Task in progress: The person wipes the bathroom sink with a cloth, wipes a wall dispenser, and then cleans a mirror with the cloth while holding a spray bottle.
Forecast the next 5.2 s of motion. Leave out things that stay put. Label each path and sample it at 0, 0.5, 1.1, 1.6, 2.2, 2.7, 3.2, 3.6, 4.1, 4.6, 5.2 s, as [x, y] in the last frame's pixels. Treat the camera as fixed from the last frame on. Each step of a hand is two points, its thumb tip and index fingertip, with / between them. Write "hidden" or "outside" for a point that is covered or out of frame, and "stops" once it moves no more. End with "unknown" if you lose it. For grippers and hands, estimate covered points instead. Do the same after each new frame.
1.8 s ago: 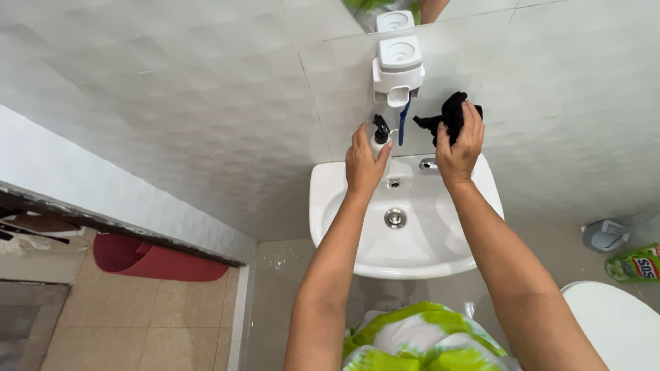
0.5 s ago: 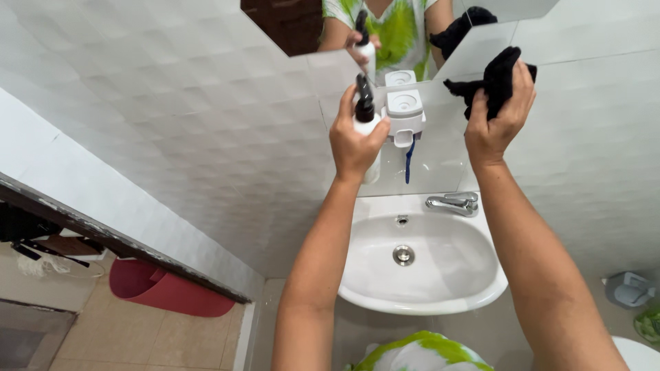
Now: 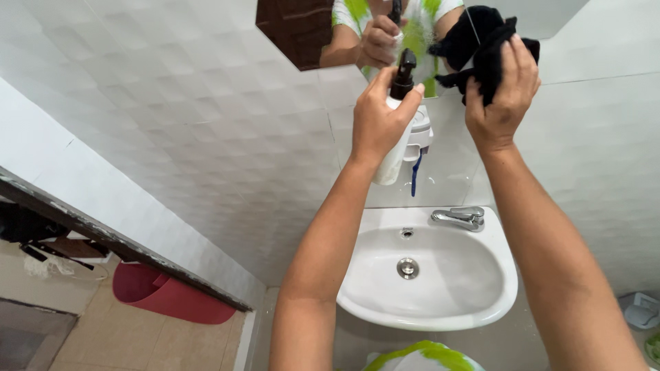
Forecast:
white spray bottle with black nozzle: [398, 126] [353, 122] [353, 123] [331, 116] [341, 119] [334, 123] [315, 124] [320, 120] [305, 108] [321, 101] [265, 111]
black cloth: [493, 62] [421, 46] [413, 33] [449, 26] [431, 57] [384, 57] [409, 19] [395, 60] outside [399, 30] [340, 38]
left hand: [418, 87]/[406, 72] [367, 90]/[349, 67] [370, 92]/[354, 66] [344, 86]/[330, 60] [355, 87]/[341, 66] [347, 91]/[330, 70] [327, 92]/[310, 70] [331, 87]/[316, 69] [315, 74]/[300, 52] [330, 61]/[319, 51] [270, 76]/[256, 57]
right hand: [477, 78]/[505, 43] [409, 67]/[400, 29] [411, 63]/[401, 25] [456, 30]/[450, 13] [428, 79]/[411, 52] [382, 83]/[357, 53] [415, 39]/outside [399, 92]/[369, 60] [383, 6]/outside [382, 53]/[388, 15] [337, 57]/[318, 23]

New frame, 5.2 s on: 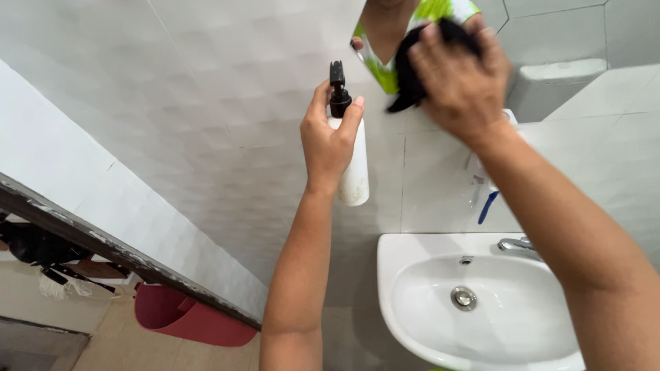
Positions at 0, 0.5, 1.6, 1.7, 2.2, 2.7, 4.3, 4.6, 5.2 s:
white spray bottle with black nozzle: [348, 136] [341, 132] [354, 137] [351, 138] [346, 137] [341, 143] [445, 106] [453, 92] [461, 76]
black cloth: [433, 60] hidden [433, 36] [446, 39] [390, 46] [439, 50] outside outside outside
left hand: [359, 100]/[342, 80] [355, 97]/[338, 75] [369, 102]/[353, 80] [365, 104]/[348, 82] [358, 103]/[341, 81] [354, 111]/[337, 90] [475, 64]/[456, 40] [484, 43]/[465, 21] [496, 21]/outside

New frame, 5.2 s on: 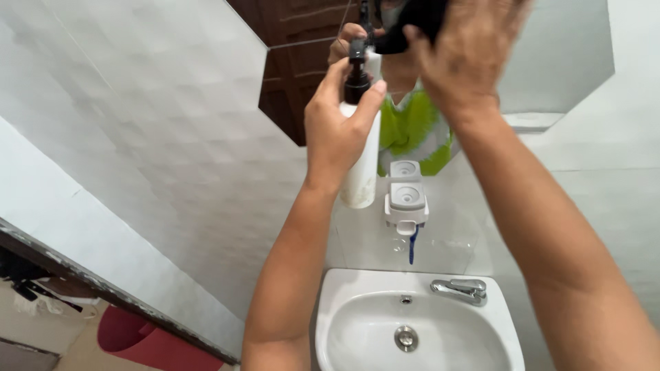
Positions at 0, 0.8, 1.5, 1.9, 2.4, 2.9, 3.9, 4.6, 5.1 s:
white spray bottle with black nozzle: [359, 128] [310, 140] [320, 133] [303, 119] [289, 110] [306, 96] [232, 122] [229, 116] [254, 115]
black cloth: [425, 19] [347, 24] [395, 15] [423, 50] [387, 62] [424, 0] outside outside [322, 20]
left hand: [379, 85]/[366, 61] [317, 107]/[317, 81] [339, 101]/[325, 67] [315, 76]/[309, 55] [300, 62]/[297, 44] [318, 45]/[311, 38] [236, 77]/[232, 58] [236, 70]/[226, 44] [263, 68]/[258, 38]
right hand: [416, 41]/outside [369, 52]/[368, 13] [404, 41]/outside [421, 76]/[427, 38] [388, 86]/[385, 48] [433, 20]/outside [351, 0]/outside [309, 4]/outside [308, 53]/[299, 12]

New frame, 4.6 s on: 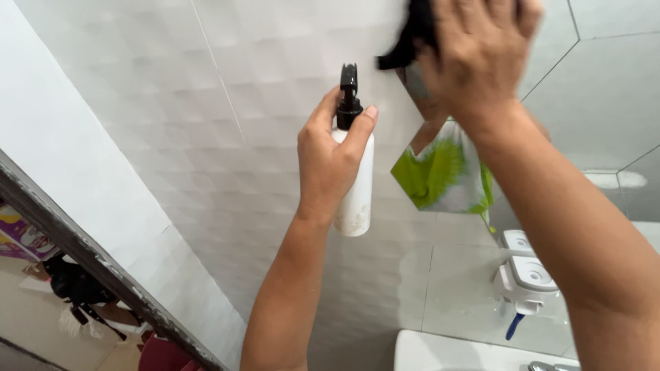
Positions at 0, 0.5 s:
white spray bottle with black nozzle: [352, 153] [383, 153]
black cloth: [423, 29] [453, 68]
left hand: [371, 110]/[358, 88] [404, 109]/[399, 82]
right hand: [437, 55]/[438, 2] [432, 98]/[433, 61]

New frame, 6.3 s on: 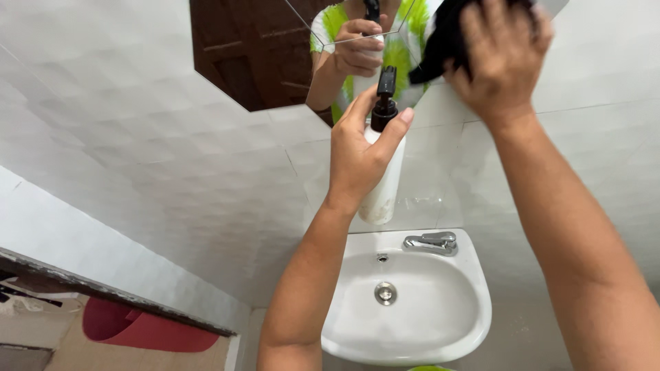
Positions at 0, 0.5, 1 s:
white spray bottle with black nozzle: [383, 147] [370, 162] [304, 168]
black cloth: [464, 36] [448, 55] [345, 20]
left hand: [408, 114]/[393, 87] [393, 131]/[380, 106] [318, 135]/[309, 113]
right hand: [464, 66]/[471, 27] [434, 83]/[442, 45] [351, 33]/outside

